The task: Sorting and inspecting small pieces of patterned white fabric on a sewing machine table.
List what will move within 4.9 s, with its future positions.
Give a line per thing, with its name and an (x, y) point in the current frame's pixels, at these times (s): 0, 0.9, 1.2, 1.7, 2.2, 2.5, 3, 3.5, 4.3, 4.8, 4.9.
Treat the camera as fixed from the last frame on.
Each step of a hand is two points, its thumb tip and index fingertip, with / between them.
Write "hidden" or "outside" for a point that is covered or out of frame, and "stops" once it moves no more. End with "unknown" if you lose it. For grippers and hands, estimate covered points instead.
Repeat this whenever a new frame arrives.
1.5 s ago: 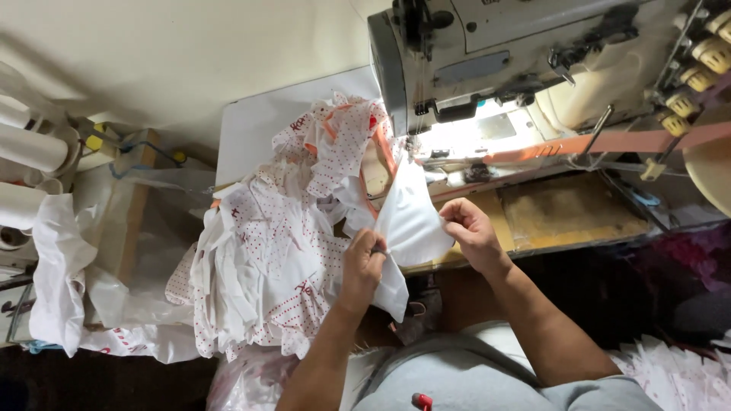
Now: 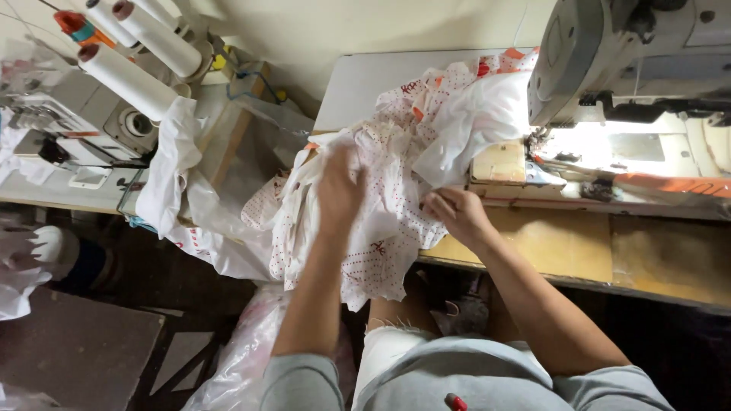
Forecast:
white dotted garment piece with red heart print: (371, 171) (398, 177) (404, 174) (389, 171) (326, 209) (425, 224) (427, 204) (443, 201) (508, 182) (509, 221) (508, 225)
left hand: (363, 172)/(359, 155) (390, 219)/(406, 201) (388, 199)/(391, 195) (384, 143)/(398, 135) (266, 119)/(275, 115) (458, 129)/(454, 129) (495, 179)/(513, 169) (536, 179)/(539, 154) (488, 129)/(487, 102) (463, 247)/(473, 249) (461, 244)/(471, 247)
right hand: (427, 196)/(425, 210) (428, 189)/(427, 194) (437, 183)/(437, 190) (405, 173)/(420, 141) (437, 195)/(412, 194) (486, 267)/(471, 258) (527, 240)/(523, 246) (556, 247)/(553, 253) (537, 206)/(531, 213) (545, 260)/(535, 244) (583, 281)/(579, 269)

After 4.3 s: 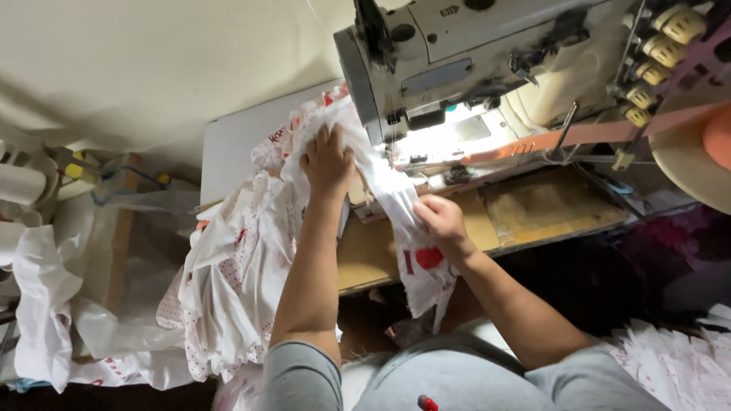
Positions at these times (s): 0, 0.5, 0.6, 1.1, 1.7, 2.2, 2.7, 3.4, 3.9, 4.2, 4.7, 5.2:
white dotted garment piece with red heart print: (383, 194) (394, 228) (397, 232) (396, 221) (358, 175) (355, 161) (344, 130) (446, 242) (295, 246) (312, 236) (385, 238) (401, 232)
left hand: (349, 155)/(339, 133) (370, 266)/(378, 265) (367, 264)/(375, 264) (391, 276)/(395, 251) (359, 167)/(362, 147) (364, 184)/(368, 168) (325, 145)/(338, 130) (391, 302)/(394, 281) (338, 289)/(345, 288) (345, 251)/(343, 257) (379, 205)/(389, 185) (393, 187)/(392, 171)
right hand: (415, 205)/(413, 213) (437, 249)/(426, 238) (476, 252)/(471, 243) (413, 209)/(412, 214) (414, 204)/(412, 210) (417, 212)/(415, 191) (405, 199)/(395, 183) (501, 225)/(504, 223) (353, 256)/(348, 246) (364, 281)/(362, 267) (412, 232)/(407, 233) (447, 210)/(443, 214)

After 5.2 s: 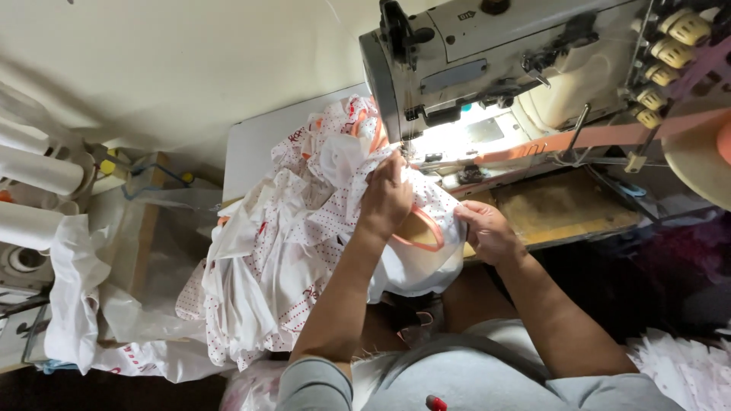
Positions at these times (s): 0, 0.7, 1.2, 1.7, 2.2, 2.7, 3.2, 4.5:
white dotted garment piece with red heart print: (411, 228) (394, 220) (398, 215) (397, 215) (373, 174) (345, 158) (342, 145) (342, 145)
white dotted garment piece with red heart print: hidden hidden hidden hidden hidden (264, 238) (244, 224) (370, 251)
left hand: (405, 184)/(405, 168) (393, 183)/(386, 158) (408, 247)/(408, 234) (370, 243)/(379, 244) (357, 157)/(362, 141) (247, 243)/(248, 224) (232, 240)/(233, 227) (377, 176)/(375, 170)
right hand: (457, 209)/(453, 212) (429, 230)/(431, 237) (430, 225)/(433, 226) (437, 221)/(436, 208) (423, 188)/(419, 181) (331, 203)/(330, 185) (278, 229)/(275, 183) (413, 246)/(409, 239)

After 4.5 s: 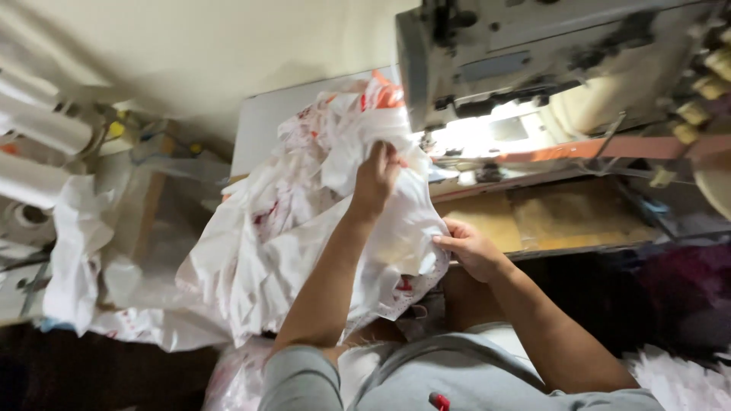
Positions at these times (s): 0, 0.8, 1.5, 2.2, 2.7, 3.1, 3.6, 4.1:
white dotted garment piece with red heart print: (383, 240) (379, 217) (413, 199) (434, 221) (419, 215) (391, 173) (386, 148) (382, 118)
left hand: (398, 164)/(395, 158) (406, 208)/(408, 196) (416, 215)/(414, 191) (418, 269)/(442, 256) (398, 233)/(404, 219) (398, 160)/(401, 144) (415, 175)/(417, 154) (379, 140)/(377, 128)
right hand: (428, 239)/(424, 232) (450, 226)/(447, 233) (435, 194)/(431, 194) (509, 193)/(503, 189) (448, 216)/(443, 223) (446, 207)/(440, 213) (442, 200)/(444, 184) (439, 191)/(432, 171)

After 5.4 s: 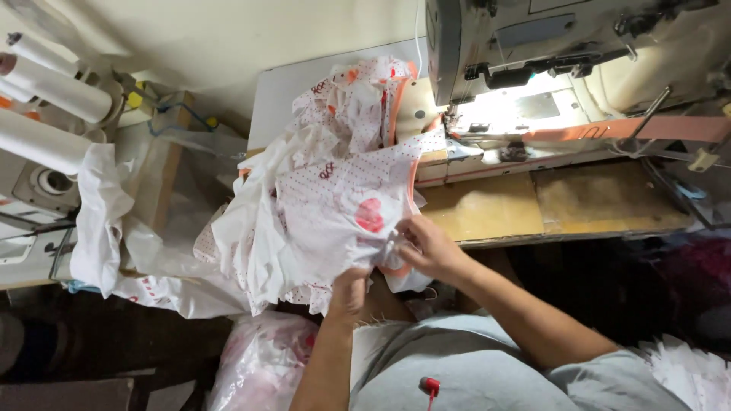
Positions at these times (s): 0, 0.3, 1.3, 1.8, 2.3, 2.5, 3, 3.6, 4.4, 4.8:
white dotted garment piece with red heart print: (348, 211) (417, 203) (432, 189) (433, 184) (434, 191) (431, 190) (430, 182) (423, 183) (428, 176) (403, 139)
left hand: (373, 268)/(373, 248) (423, 183)/(431, 170) (431, 164)/(425, 136) (432, 190)/(441, 168) (443, 176)/(442, 150) (449, 160)/(443, 136) (444, 191)/(443, 163) (417, 119)/(415, 97) (402, 199)/(415, 196) (403, 131)/(408, 114)
right hand: (397, 245)/(396, 228) (428, 210)/(437, 216) (478, 182)/(478, 187) (466, 203)/(468, 209) (472, 214)/(474, 222) (477, 203)/(478, 211) (476, 204)/(474, 207) (452, 194)/(449, 199) (467, 193)/(468, 173) (467, 165)/(456, 154)

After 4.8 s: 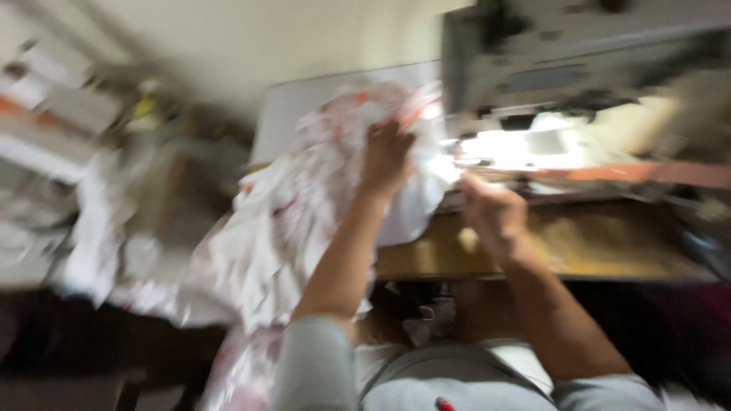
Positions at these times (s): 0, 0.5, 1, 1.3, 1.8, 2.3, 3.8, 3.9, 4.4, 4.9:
white dotted garment piece with red heart print: (409, 166) (382, 146) (395, 140) (395, 140) (395, 140) (395, 140) hidden hidden hidden hidden
white dotted garment piece with red heart print: hidden (288, 219) (284, 194) (280, 245) (382, 255) (402, 249) (437, 199) (442, 205) (439, 221) (458, 242)
left hand: (409, 155)/(415, 140) (296, 205)/(290, 176) (256, 200)/(257, 190) (234, 257)/(230, 245) (383, 168)/(385, 164) (440, 201)/(452, 182) (415, 237)/(415, 229) (442, 263)/(450, 251) (431, 266)/(441, 261) (430, 268)/(436, 279)
right hand: (472, 193)/(461, 181) (376, 167)/(381, 155) (339, 188)/(338, 167) (320, 165)/(324, 130) (437, 283)/(419, 259) (450, 249)/(443, 250) (461, 217)/(463, 196) (464, 230)/(462, 201) (538, 235)/(531, 241) (489, 285)/(480, 276)

